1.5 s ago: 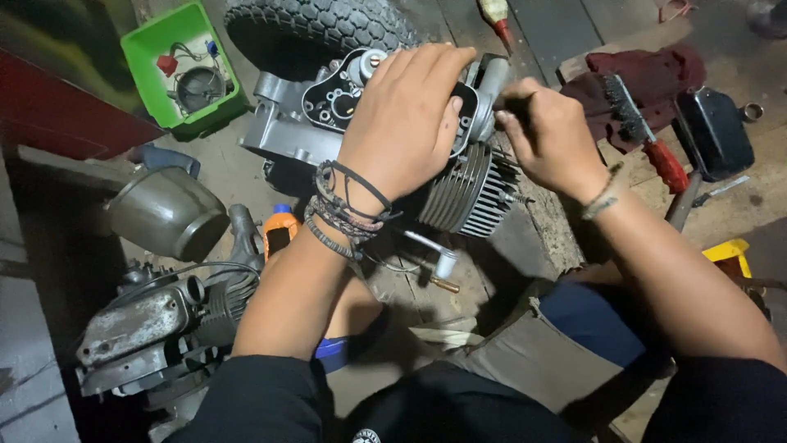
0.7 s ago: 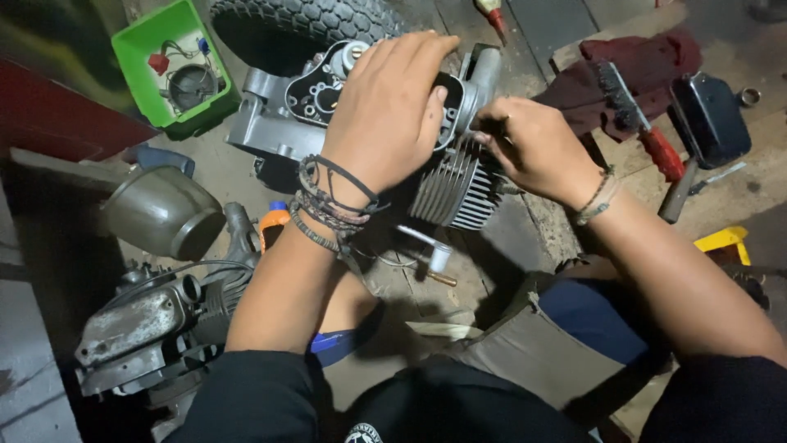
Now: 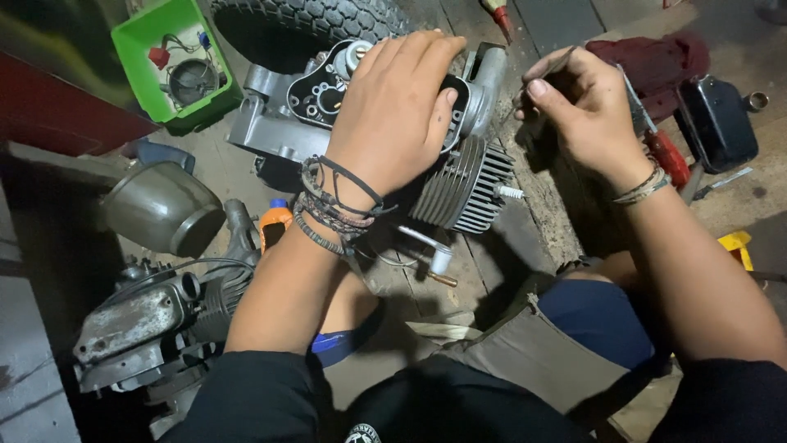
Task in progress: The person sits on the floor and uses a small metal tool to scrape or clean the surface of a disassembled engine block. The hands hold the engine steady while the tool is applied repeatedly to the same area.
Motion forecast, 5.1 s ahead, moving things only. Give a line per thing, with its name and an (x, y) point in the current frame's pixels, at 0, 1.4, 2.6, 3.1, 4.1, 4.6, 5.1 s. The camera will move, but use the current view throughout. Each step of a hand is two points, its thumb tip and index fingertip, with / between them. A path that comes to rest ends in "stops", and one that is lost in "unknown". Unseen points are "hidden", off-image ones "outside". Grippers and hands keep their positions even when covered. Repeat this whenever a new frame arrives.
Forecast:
small thin metal tool: (516, 98) (502, 80) (492, 85) (483, 98) (484, 100) (503, 81) (493, 93)
left hand: (446, 93)/(460, 44) (456, 104)/(463, 59) (454, 109)/(454, 63) (455, 105)/(458, 58) (449, 105)/(466, 60) stops
right hand: (530, 82)/(531, 77) (506, 70)/(507, 69) (494, 78)/(501, 72) (484, 95)/(496, 86) (489, 83)/(492, 81) (511, 62)/(510, 67) (497, 85)/(509, 82)

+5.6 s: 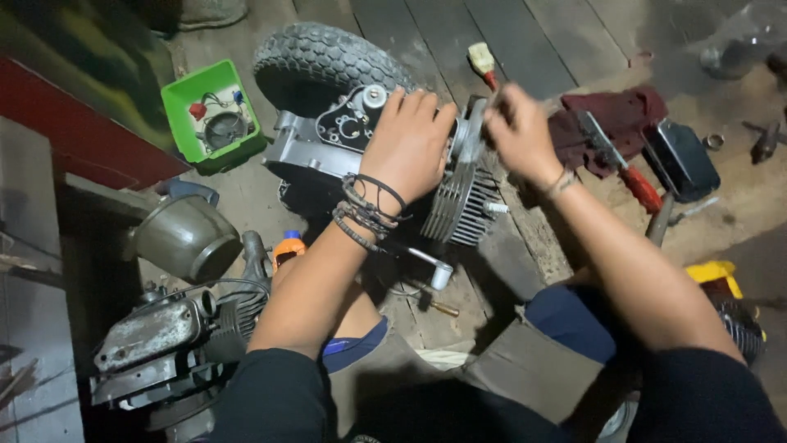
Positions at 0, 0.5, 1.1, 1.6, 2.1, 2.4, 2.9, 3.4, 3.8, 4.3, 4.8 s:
small thin metal tool: (482, 123) (479, 126) (479, 130) (482, 137) (492, 141) (475, 152) (458, 171) (489, 146) (489, 138) (496, 141) (478, 138)
right hand: (489, 108)/(488, 115) (485, 111)/(488, 113) (485, 115)/(488, 119) (490, 127)/(491, 124) (510, 130)/(500, 127) (495, 135)/(493, 136) (461, 168)/(460, 158) (495, 139)/(497, 131) (497, 110)/(501, 108) (504, 117)/(511, 118) (480, 125)/(486, 125)

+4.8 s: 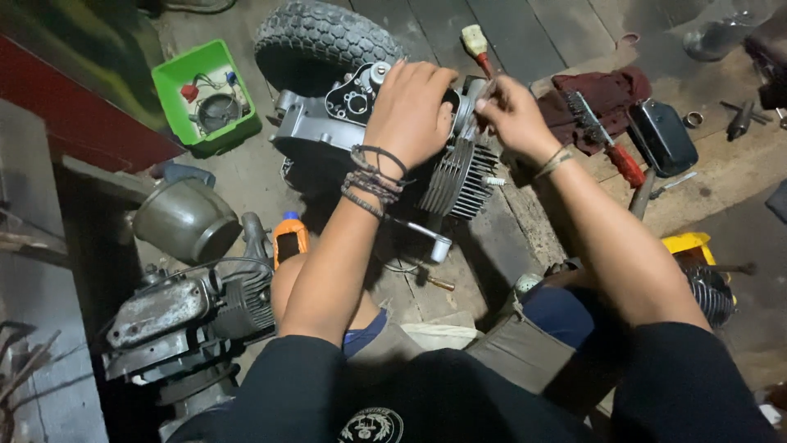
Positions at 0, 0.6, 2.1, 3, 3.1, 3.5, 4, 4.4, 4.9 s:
small thin metal tool: (473, 116) (473, 117) (479, 102) (476, 109) (471, 110) (479, 101) (468, 113) (476, 101) (468, 110)
left hand: (447, 103)/(455, 77) (432, 120)/(444, 98) (422, 124)/(419, 106) (422, 123)/(422, 101) stops
right hand: (475, 102)/(481, 102) (479, 103)/(481, 102) (487, 83)/(491, 85) (484, 83)/(485, 86) (477, 95)/(480, 96) (495, 75)/(495, 76) (475, 100)/(476, 92) (485, 80)/(488, 80) (473, 94)/(473, 95)

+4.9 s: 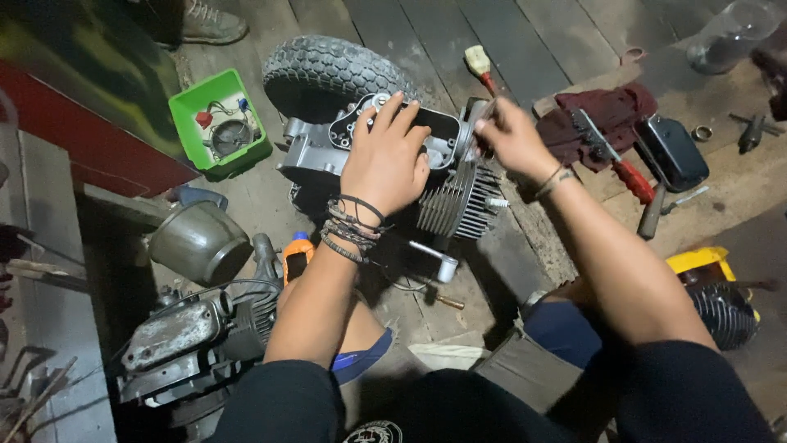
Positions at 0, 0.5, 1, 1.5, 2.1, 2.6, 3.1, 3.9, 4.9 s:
small thin metal tool: (472, 138) (481, 134) (480, 142) (499, 115) (488, 132) (481, 134) (481, 125) (476, 136) (475, 134)
right hand: (476, 123)/(477, 124) (493, 108)/(494, 112) (483, 126)/(491, 130) (507, 99)/(509, 102) (503, 108)/(502, 111) (486, 119)/(489, 120) (490, 105)/(491, 105) (476, 122)/(480, 124) (479, 119)/(487, 124)

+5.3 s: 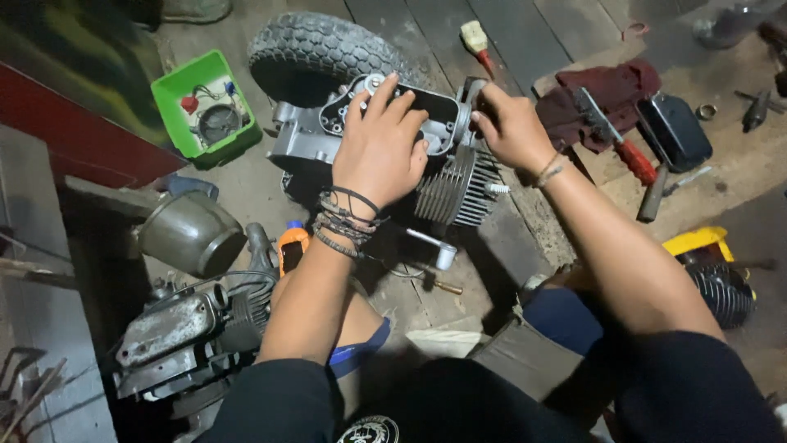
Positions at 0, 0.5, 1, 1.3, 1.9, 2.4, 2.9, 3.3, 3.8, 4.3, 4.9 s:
small thin metal tool: (472, 126) (476, 114) (470, 121) (475, 118) (469, 121) (485, 101) (467, 120) (466, 112) (476, 109) (475, 111) (464, 140)
right hand: (475, 115)/(480, 109) (484, 89)/(486, 88) (473, 109)/(484, 109) (481, 102)/(487, 105) (472, 109)/(483, 110) (495, 82)/(497, 86) (467, 103)/(467, 104) (468, 98)/(475, 99) (485, 86)/(488, 95) (480, 91)/(494, 95) (485, 148)/(467, 138)

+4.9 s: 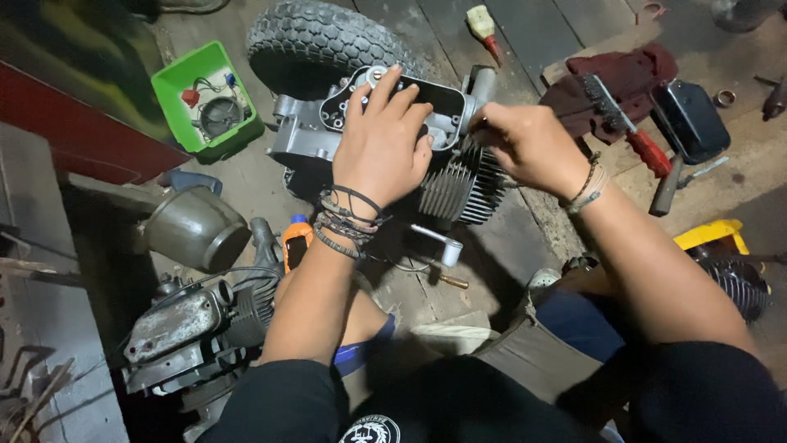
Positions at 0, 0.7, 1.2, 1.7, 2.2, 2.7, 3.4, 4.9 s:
small thin metal tool: (470, 133) (472, 142) (472, 140) (482, 128) (496, 112) (496, 94) (477, 109) (478, 107)
right hand: (492, 142)/(473, 131) (473, 138)/(472, 136) (479, 131)/(478, 132) (485, 121)/(487, 119) (526, 119)/(501, 109) (497, 81)/(504, 91) (477, 94)/(495, 105) (479, 93)/(490, 102)

